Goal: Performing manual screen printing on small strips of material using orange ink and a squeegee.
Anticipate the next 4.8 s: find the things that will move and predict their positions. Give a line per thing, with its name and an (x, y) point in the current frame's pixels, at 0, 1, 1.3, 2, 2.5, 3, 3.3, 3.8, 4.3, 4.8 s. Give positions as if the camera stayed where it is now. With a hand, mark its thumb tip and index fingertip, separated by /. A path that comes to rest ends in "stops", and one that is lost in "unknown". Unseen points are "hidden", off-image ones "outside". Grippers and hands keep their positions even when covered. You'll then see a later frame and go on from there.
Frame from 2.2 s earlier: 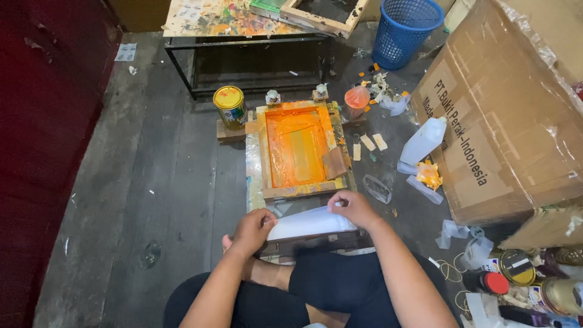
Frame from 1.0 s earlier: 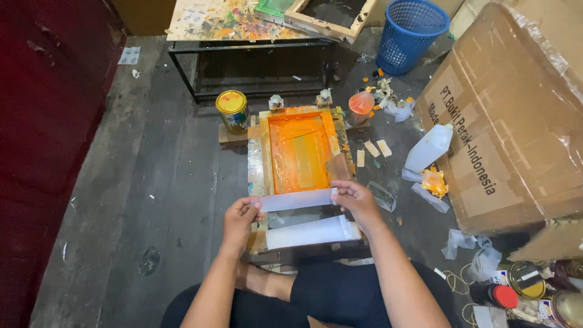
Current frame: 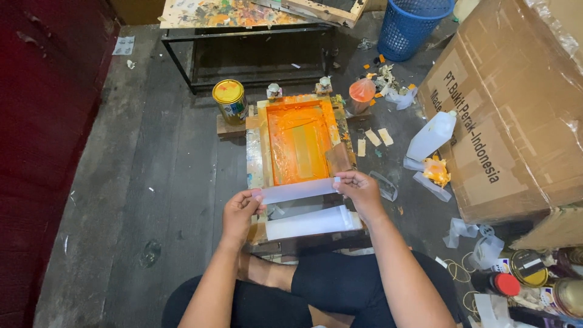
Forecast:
translucent white strip: (299, 190) (289, 186) (309, 186) (319, 199) (316, 203) (307, 193) (290, 187) (282, 182) (261, 176) (257, 183)
wooden printing screen with orange ink: (299, 142) (299, 142) (299, 142) (299, 142) (299, 142) (299, 142) (299, 142) (299, 142) (301, 140) (301, 117)
small brown squeegee: (338, 158) (338, 158) (338, 158) (338, 158) (338, 158) (338, 158) (338, 158) (338, 158) (337, 152) (343, 109)
left hand: (260, 198)/(260, 192) (295, 216)/(299, 200) (296, 223)/(295, 196) (290, 231)/(302, 212) (286, 228)/(297, 221) (289, 216)/(288, 207) (277, 211)/(278, 203) (271, 207)/(271, 198) (254, 199)/(253, 191) (254, 200)/(252, 192)
right hand: (334, 185)/(337, 172) (297, 219)/(296, 210) (301, 207)/(304, 204) (325, 185)/(328, 183) (332, 181)/(335, 179) (326, 180)/(327, 165) (338, 173)/(338, 146) (334, 193)/(324, 163) (335, 188)/(332, 170) (335, 142)/(338, 134)

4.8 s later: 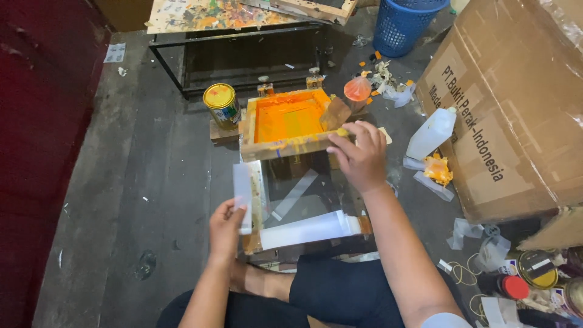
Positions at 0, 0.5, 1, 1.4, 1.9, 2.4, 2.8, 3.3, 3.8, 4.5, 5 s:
translucent white strip: (242, 196) (296, 177) (302, 171) (300, 168) (302, 167) (303, 177) (303, 177) hidden hidden hidden hidden
wooden printing screen with orange ink: (291, 121) (294, 119) (293, 118) (293, 118) (293, 118) (293, 121) (293, 137) (293, 150) stops
small brown squeegee: (335, 113) (335, 113) (335, 113) (335, 113) (335, 113) (335, 113) (335, 113) (332, 162) (322, 147) (289, 140) (298, 185)
left hand: (247, 208)/(244, 201) (293, 191)/(281, 179) (306, 204)/(305, 201) (311, 202)/(305, 193) (311, 200)/(306, 190) (290, 217)/(291, 203) (257, 201)/(238, 179) (262, 203)/(256, 189) stops
right hand: (328, 146)/(331, 138) (329, 144)/(331, 135) (330, 144)/(331, 135) (330, 145)/(331, 136) (331, 144)/(331, 135) (329, 147)/(331, 138) (331, 178)/(335, 139) (329, 202)/(324, 155) (322, 154)/(330, 132) (295, 140)/(289, 139) (310, 192)/(299, 185)

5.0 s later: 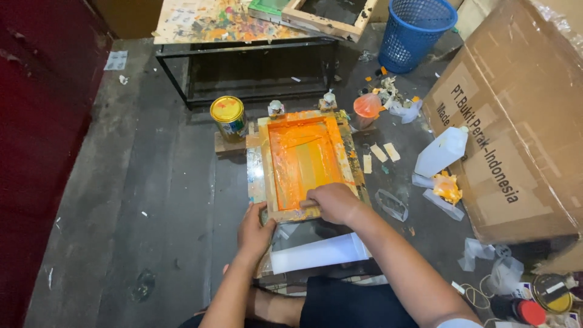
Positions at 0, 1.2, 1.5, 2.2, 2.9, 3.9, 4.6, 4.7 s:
small brown squeegee: (312, 204) (314, 203) (309, 172) (311, 191) (307, 162) (302, 162) (311, 199) (310, 195)
right hand: (323, 210)/(312, 203) (326, 208)/(312, 204) (316, 179)/(303, 178) (321, 195)/(307, 195) (316, 171)/(300, 159) (310, 166)/(296, 157) (320, 206)/(309, 204) (318, 200)/(307, 197)

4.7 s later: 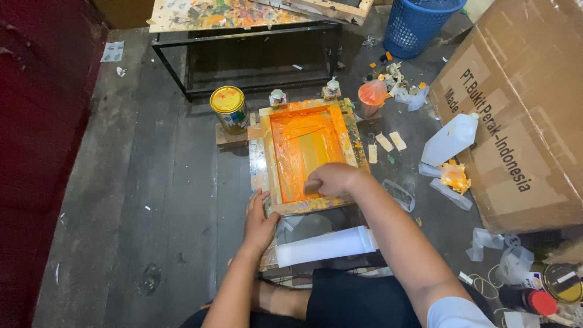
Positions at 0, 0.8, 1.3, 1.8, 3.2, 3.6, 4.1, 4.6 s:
small brown squeegee: (313, 186) (315, 191) (308, 150) (316, 191) (302, 148) (304, 157) (307, 173) (305, 158)
right hand: (322, 191)/(311, 188) (329, 193)/(311, 192) (316, 161)/(303, 145) (327, 196)/(313, 193) (311, 156)/(295, 149) (314, 167)/(297, 156) (322, 180)/(300, 175) (316, 168)/(298, 154)

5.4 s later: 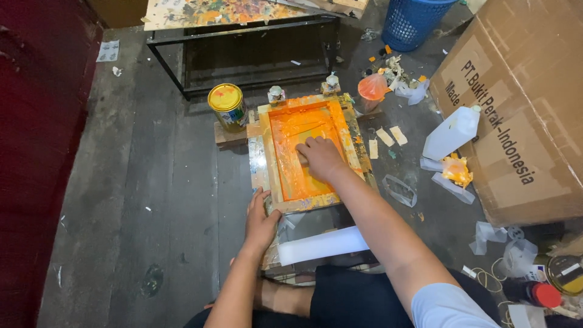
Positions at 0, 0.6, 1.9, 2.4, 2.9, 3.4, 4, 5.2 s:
translucent white strip: hidden hidden hidden hidden hidden (334, 194) (334, 194) (331, 181)
wooden printing screen with orange ink: (309, 151) (309, 151) (309, 151) (310, 152) (309, 151) (307, 143) (306, 128) (304, 127)
small brown squeegee: (305, 155) (313, 188) (358, 169) (349, 179) (348, 178) (353, 156) (356, 132) (353, 133)
left hand: (278, 212)/(271, 192) (278, 211)/(271, 191) (277, 211)/(271, 190) (286, 216)/(271, 192) (286, 214)/(271, 193) (287, 206)/(269, 194) (284, 210)/(271, 195) (313, 207)/(319, 196)
right hand: (313, 165)/(297, 150) (327, 195)/(307, 192) (371, 182)/(354, 161) (358, 203)/(342, 172) (352, 203)/(341, 171) (353, 186)/(351, 166) (354, 161)/(358, 141) (354, 162)/(359, 143)

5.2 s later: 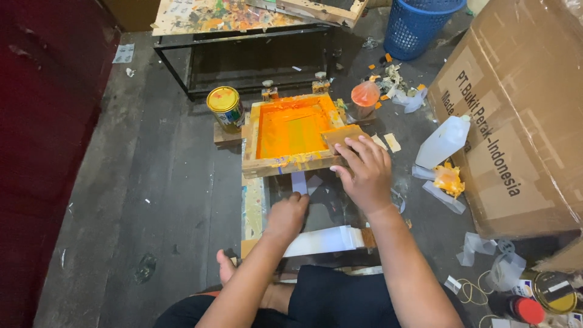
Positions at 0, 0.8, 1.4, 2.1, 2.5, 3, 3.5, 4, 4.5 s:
translucent white strip: (299, 182) (281, 212) (279, 206) (274, 192) (265, 193) (193, 183) (155, 193) (163, 191) (160, 194)
wooden printing screen with orange ink: (295, 131) (298, 151) stops
small brown squeegee: (342, 138) (338, 176) stops
left hand: (298, 208)/(304, 198) (250, 216)/(251, 212) (255, 212)/(251, 207) (255, 208)/(252, 203) (252, 211)/(249, 204) (207, 213)/(209, 210) (211, 222)/(213, 220) (214, 222)/(217, 224) (219, 216)/(210, 216)
right hand: (333, 166)/(337, 148) (336, 202)/(327, 171) (320, 206)/(322, 169) (325, 182)/(323, 177) (320, 178)/(320, 172) (261, 153)/(259, 147) (202, 165)/(198, 165) (212, 168)/(210, 166) (215, 173)/(212, 166)

